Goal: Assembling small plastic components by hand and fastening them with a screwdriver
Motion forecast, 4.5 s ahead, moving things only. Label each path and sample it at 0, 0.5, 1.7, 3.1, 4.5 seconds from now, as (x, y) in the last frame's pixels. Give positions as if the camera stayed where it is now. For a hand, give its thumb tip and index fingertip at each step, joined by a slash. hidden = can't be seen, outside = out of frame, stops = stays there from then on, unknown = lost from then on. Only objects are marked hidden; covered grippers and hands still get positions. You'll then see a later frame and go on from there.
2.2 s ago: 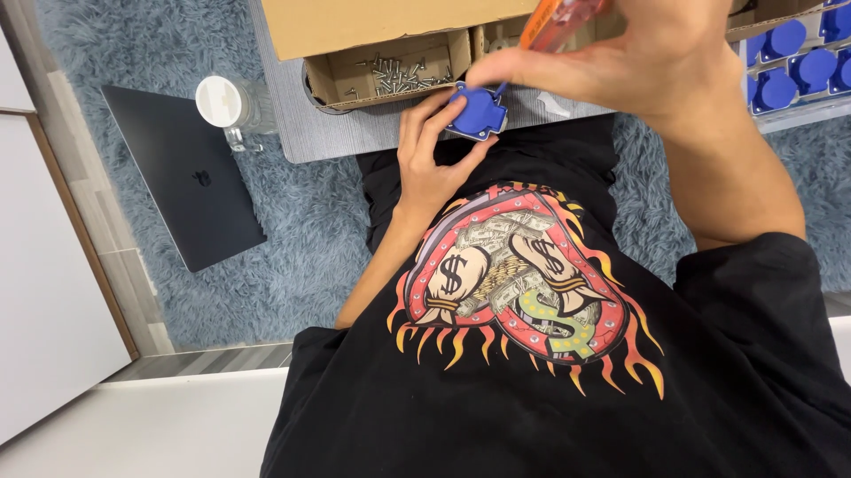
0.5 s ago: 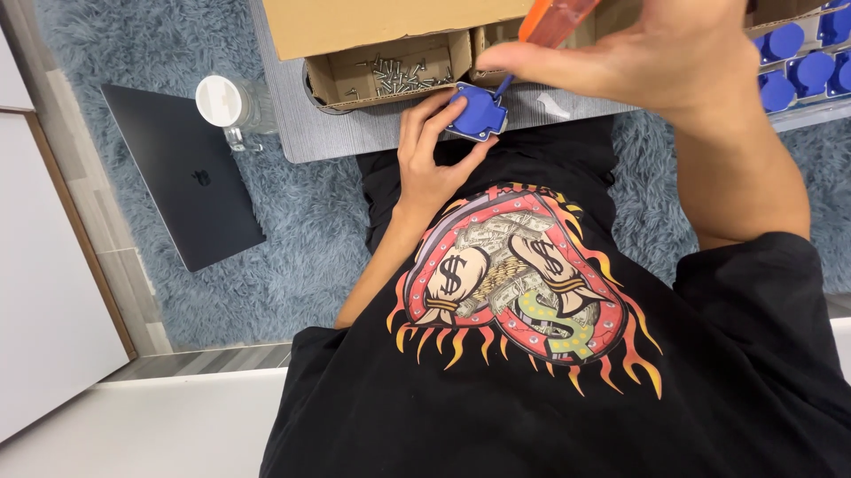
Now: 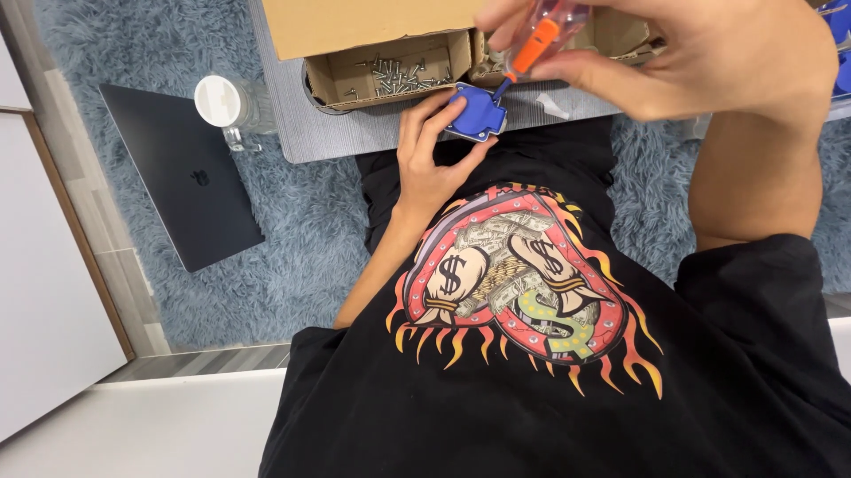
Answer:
white socket box with blue cap: (475, 114) (475, 114) (477, 115) (469, 163) (480, 147)
orange-handled screwdriver: (533, 46) hidden (514, 192) stops
left hand: (490, 133)/(460, 100) (491, 132)/(461, 100) (489, 134)/(463, 103) (472, 198)/(457, 117) (482, 184)/(462, 128)

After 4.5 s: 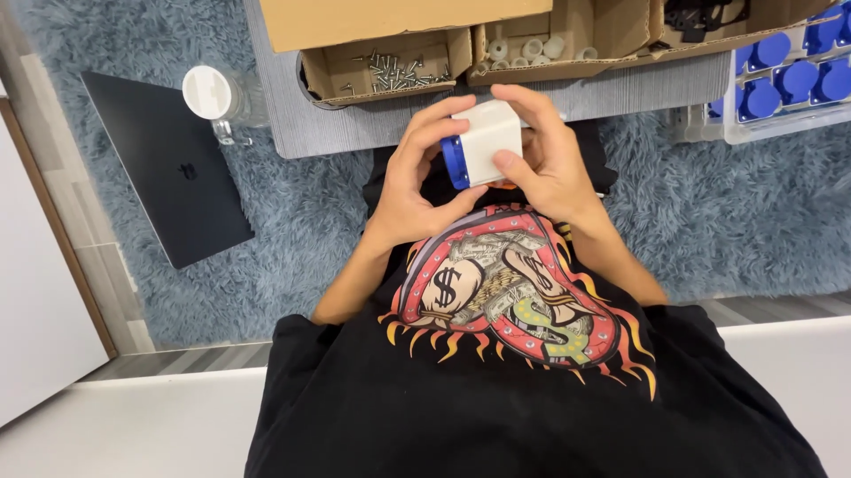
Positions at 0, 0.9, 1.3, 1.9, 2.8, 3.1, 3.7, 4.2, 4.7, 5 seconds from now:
white socket box with blue cap: (483, 145) (476, 148) (470, 150) (508, 114) outside outside outside outside outside (525, 98)
left hand: (484, 183)/(466, 125) (492, 188)/(470, 123) (478, 196)/(451, 100) (513, 212)/(512, 211) (630, 224)/(654, 215) (637, 228)/(666, 211) (629, 235)/(651, 219) (614, 217)/(646, 202) (608, 230)/(610, 207) (483, 146)/(492, 75)
right hand: (500, 153)/(497, 91) (499, 156)/(494, 88) (492, 191)/(490, 143) (527, 142)/(543, 69) outside outside outside outside (631, 15)/outside (557, 130)/(541, 145)

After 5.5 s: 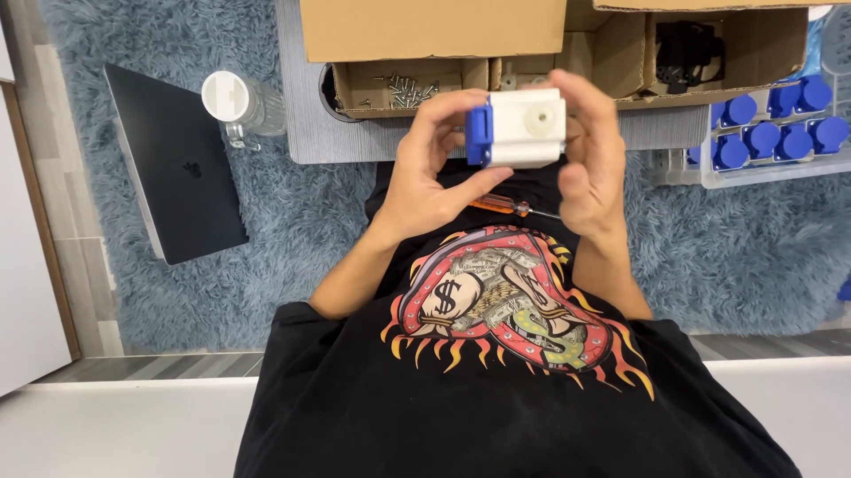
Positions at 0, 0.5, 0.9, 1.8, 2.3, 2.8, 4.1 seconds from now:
white socket box with blue cap: (517, 129) (497, 131) (511, 126) (498, 143) (502, 136) (491, 144) (482, 151)
left hand: (505, 172)/(480, 104) (480, 156)/(474, 82) (502, 172)/(489, 101) (497, 173)/(488, 103) (504, 190)/(478, 86) (504, 182)/(488, 103) (490, 190)/(478, 112)
right hand: (567, 172)/(558, 79) (513, 178)/(527, 123) (549, 144)/(541, 73) (525, 177)/(538, 106) (521, 164)/(537, 96) (523, 193)/(529, 95) (537, 156)/(526, 136)

